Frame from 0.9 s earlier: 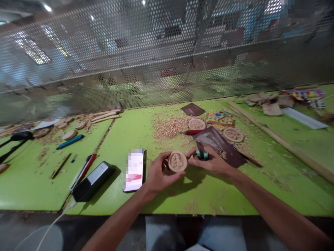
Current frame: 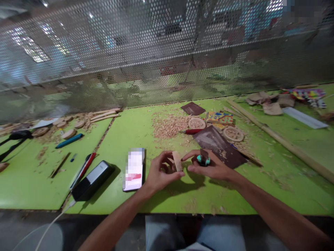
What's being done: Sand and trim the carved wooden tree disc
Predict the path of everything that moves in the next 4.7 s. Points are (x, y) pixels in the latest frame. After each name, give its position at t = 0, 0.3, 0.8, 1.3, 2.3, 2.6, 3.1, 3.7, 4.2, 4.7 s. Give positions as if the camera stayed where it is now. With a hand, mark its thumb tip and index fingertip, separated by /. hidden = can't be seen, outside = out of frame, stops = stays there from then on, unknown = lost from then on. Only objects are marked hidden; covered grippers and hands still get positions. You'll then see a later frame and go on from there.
black and teal utility knife: (204, 159) (201, 155) (203, 153) (201, 155) (203, 153) stops
left hand: (184, 173)/(175, 155) (179, 171)/(176, 151) (180, 171)/(170, 149) (184, 180)/(172, 148) (187, 184)/(170, 146) (187, 185)/(169, 146) (186, 184)/(168, 145) stops
right hand: (187, 169)/(184, 164) (186, 164)/(188, 160) (187, 159)/(188, 158) (186, 162)/(187, 161) (188, 157)/(189, 159) (188, 158)/(194, 162) (190, 155)/(187, 154) (188, 157)/(190, 159) stops

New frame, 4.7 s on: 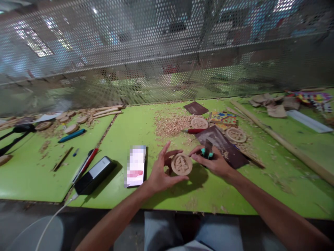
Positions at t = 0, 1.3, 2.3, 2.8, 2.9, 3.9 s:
carved wooden tree disc: (182, 165) (181, 164) (187, 156) (187, 157) (187, 158) (183, 156)
large dark brown sandpaper sheet: (223, 146) (223, 146) (222, 144) (222, 143) (219, 144) (228, 131)
left hand: (188, 181)/(169, 142) (187, 180)/(168, 142) (194, 167)/(180, 133) (194, 169)/(180, 137) (194, 170)/(180, 138) (189, 166)/(177, 137)

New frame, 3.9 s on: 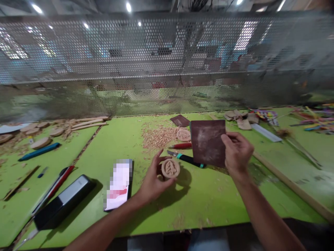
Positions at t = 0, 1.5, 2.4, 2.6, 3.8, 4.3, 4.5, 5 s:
carved wooden tree disc: (170, 169) (163, 166) (165, 178) (166, 180) (167, 180) (165, 178) (160, 172) (160, 172)
large dark brown sandpaper sheet: (208, 143) (177, 177) (176, 175) (176, 176) (180, 169) (179, 171) (183, 169) (187, 175)
left hand: (176, 179)/(164, 149) (159, 160)/(165, 157) (163, 162)/(170, 163) (163, 163)/(171, 163) (163, 164)/(170, 161) (161, 160)/(169, 160) (157, 158)/(165, 156) (155, 157)/(164, 153)
right hand: (223, 135)/(224, 136) (176, 195)/(170, 167) (179, 180)/(169, 173) (179, 181)/(169, 173) (182, 176)/(172, 168) (182, 179)/(173, 170) (186, 176)/(176, 168) (187, 182)/(177, 174)

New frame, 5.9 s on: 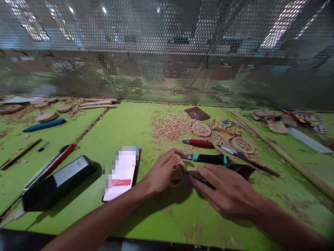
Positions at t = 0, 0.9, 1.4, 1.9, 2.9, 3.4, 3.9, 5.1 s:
carved wooden tree disc: (177, 174) (179, 177) (179, 179) (180, 182) (180, 177) (182, 182) stops
large dark brown sandpaper sheet: (208, 180) (210, 181) (211, 186) (211, 195) (212, 190) (214, 217) (213, 190) (235, 198)
left hand: (181, 155)/(185, 158) (183, 161)/(190, 164) (184, 161)/(191, 165) (185, 163)/(192, 166) (184, 161)/(192, 165) (187, 165)/(193, 166) (185, 164)/(194, 167) (188, 166)/(196, 169)
right hand: (202, 188)/(191, 181) (204, 192)/(194, 184) (206, 195)/(196, 188) (208, 196)/(197, 188) (206, 198)/(195, 189) (211, 231)/(196, 218) (206, 203)/(193, 192) (207, 206)/(198, 193)

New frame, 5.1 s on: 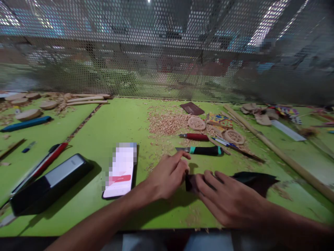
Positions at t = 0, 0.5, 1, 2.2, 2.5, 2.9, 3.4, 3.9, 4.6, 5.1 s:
carved wooden tree disc: (182, 175) (183, 175) (181, 170) (183, 176) (183, 177) (181, 174) (181, 174) (181, 173) (182, 168) (181, 171)
large dark brown sandpaper sheet: (230, 183) (230, 183) (217, 185) (233, 181) (234, 184) (229, 180) (218, 183) (222, 190) (212, 186) (221, 172)
left hand: (187, 158)/(193, 160) (186, 156)/(193, 160) (181, 156)/(190, 155) (186, 159)/(193, 160) (186, 160)/(193, 160) (182, 157)/(191, 157) (183, 161)/(191, 158) (182, 157)/(190, 155) stops
right hand: (206, 193)/(196, 182) (207, 191)/(197, 182) (208, 192)/(197, 181) (210, 197)/(199, 185) (210, 197)/(198, 186) (216, 187)/(204, 175) (210, 196)/(198, 185) (213, 202)/(199, 189) (201, 197)/(190, 183) (210, 179)/(201, 168)

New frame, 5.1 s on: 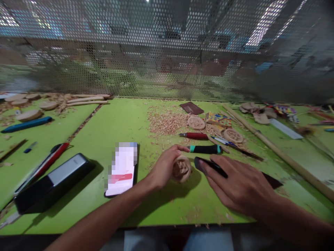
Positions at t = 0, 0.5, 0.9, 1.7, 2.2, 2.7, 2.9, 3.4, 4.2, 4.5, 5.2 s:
carved wooden tree disc: (181, 169) (183, 172) (184, 175) (185, 169) (185, 171) (186, 173) (186, 174) (185, 175) (185, 176) (188, 179) (188, 174)
large dark brown sandpaper sheet: (220, 169) (220, 172) (220, 183) (218, 193) (217, 192) (218, 191) (218, 191) (220, 186) (218, 189) (215, 198) (217, 194)
right hand: (209, 176)/(200, 166) (210, 181)/(201, 172) (215, 188)/(203, 178) (210, 201)/(196, 187) (210, 195)/(197, 181) (214, 195)/(202, 184) (215, 195)/(202, 184) (215, 195)/(202, 184) (213, 195)/(199, 184) (213, 202)/(198, 191) (211, 195)/(199, 185)

